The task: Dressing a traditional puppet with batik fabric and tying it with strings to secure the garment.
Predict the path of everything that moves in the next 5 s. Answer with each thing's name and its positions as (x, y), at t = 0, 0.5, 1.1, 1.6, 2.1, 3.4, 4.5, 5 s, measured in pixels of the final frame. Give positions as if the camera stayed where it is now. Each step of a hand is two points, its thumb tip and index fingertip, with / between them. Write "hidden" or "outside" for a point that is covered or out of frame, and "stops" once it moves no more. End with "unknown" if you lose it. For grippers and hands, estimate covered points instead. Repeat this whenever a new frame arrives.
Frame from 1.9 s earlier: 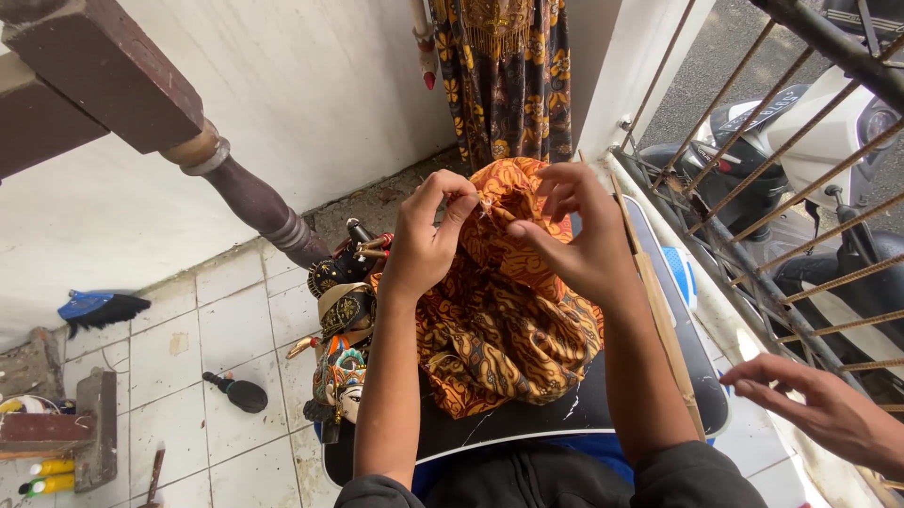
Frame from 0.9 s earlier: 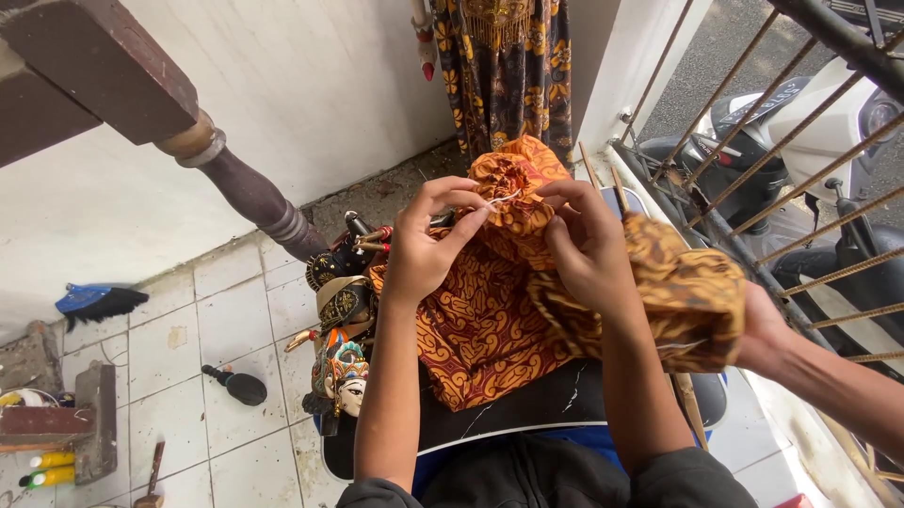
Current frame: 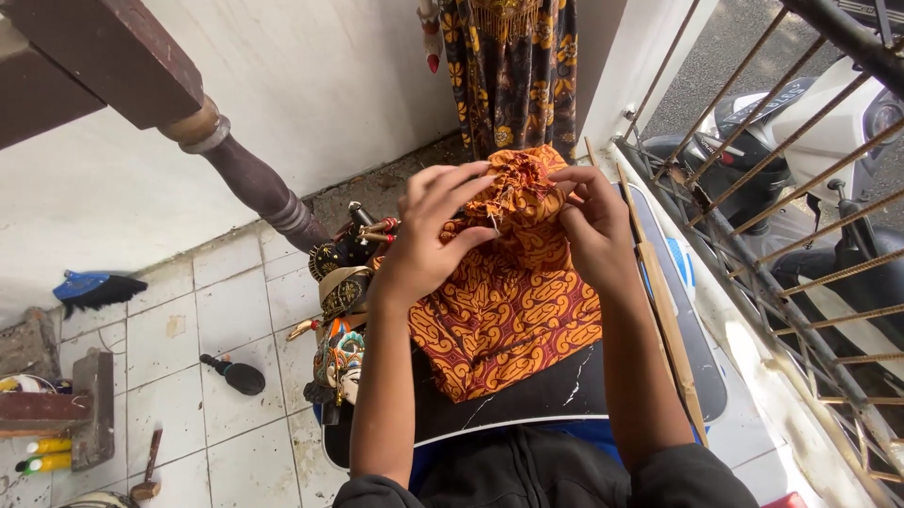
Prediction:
orange batik garment with drawstring: (524, 205) (536, 221) (533, 232) (523, 239) (513, 242) (519, 253) (554, 255) (554, 256)
left hand: (494, 234)/(493, 177) (509, 206)/(515, 189) (503, 227)/(508, 226) (492, 239)/(495, 245) (453, 232)/(448, 235) (446, 210)/(445, 211) (527, 239)/(526, 225) (543, 237)/(540, 232)
right hand: (568, 211)/(549, 175) (540, 208)/(531, 180) (565, 267)/(561, 226) (532, 275)/(517, 243) (528, 274)/(516, 254) (535, 298)/(516, 258) (580, 229)/(573, 223) (582, 225)/(567, 218)

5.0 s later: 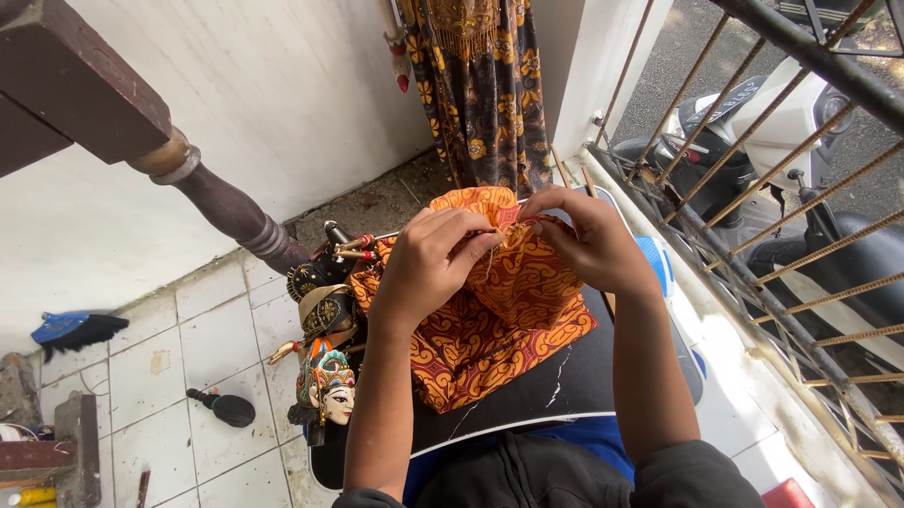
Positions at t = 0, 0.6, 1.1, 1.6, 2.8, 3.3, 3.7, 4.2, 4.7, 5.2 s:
orange batik garment with drawstring: (511, 254) (507, 256) (509, 260) (509, 257) (508, 247) (501, 254) (490, 252) (482, 244) (494, 246) (485, 250)
left hand: (498, 236)/(496, 232) (491, 254)/(483, 228) (483, 231)/(475, 216) (468, 205)/(456, 197) (487, 225)/(493, 215) (507, 227)/(526, 218) (481, 225)/(487, 229) (450, 198)/(450, 207) (497, 239)/(507, 218) (457, 218)/(481, 209)
right hand: (536, 223)/(521, 217) (544, 251)/(498, 248) (538, 237)/(534, 214) (587, 351)/(575, 373) (507, 257)/(534, 226) (518, 248)/(502, 241) (528, 252)/(516, 255) (549, 261)/(544, 268) (506, 246)/(505, 231) (505, 245)/(508, 254)

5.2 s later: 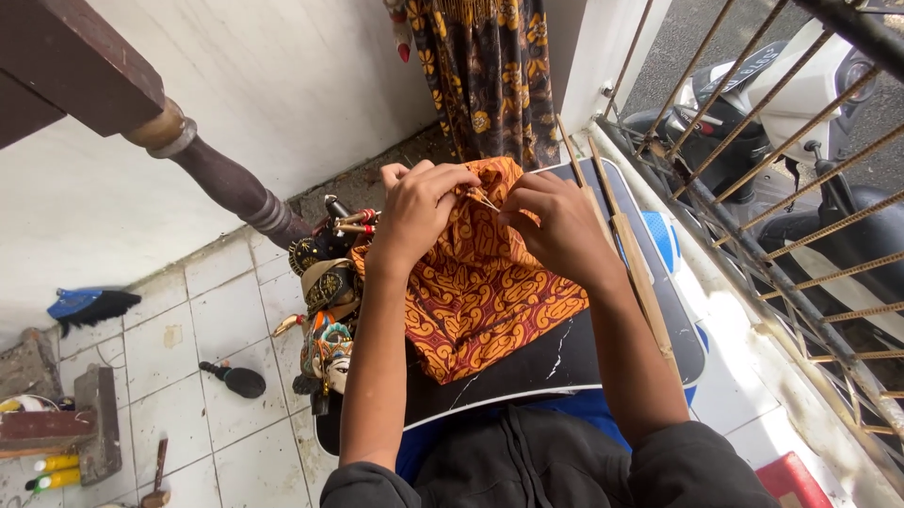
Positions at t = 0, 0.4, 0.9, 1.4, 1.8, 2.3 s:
orange batik garment with drawstring: (483, 223) (481, 219) (483, 211) (472, 189) (472, 186) (493, 198)
left hand: (454, 191)/(479, 180) (453, 191)/(470, 177) (456, 192)/(475, 171) (433, 149)/(434, 122) (439, 134)/(436, 107) (477, 178)/(486, 160)
right hand: (504, 218)/(506, 226) (501, 229)/(501, 228) (486, 211)/(500, 159) (488, 183)/(499, 128) (499, 180)/(498, 169) (532, 192)/(521, 174)

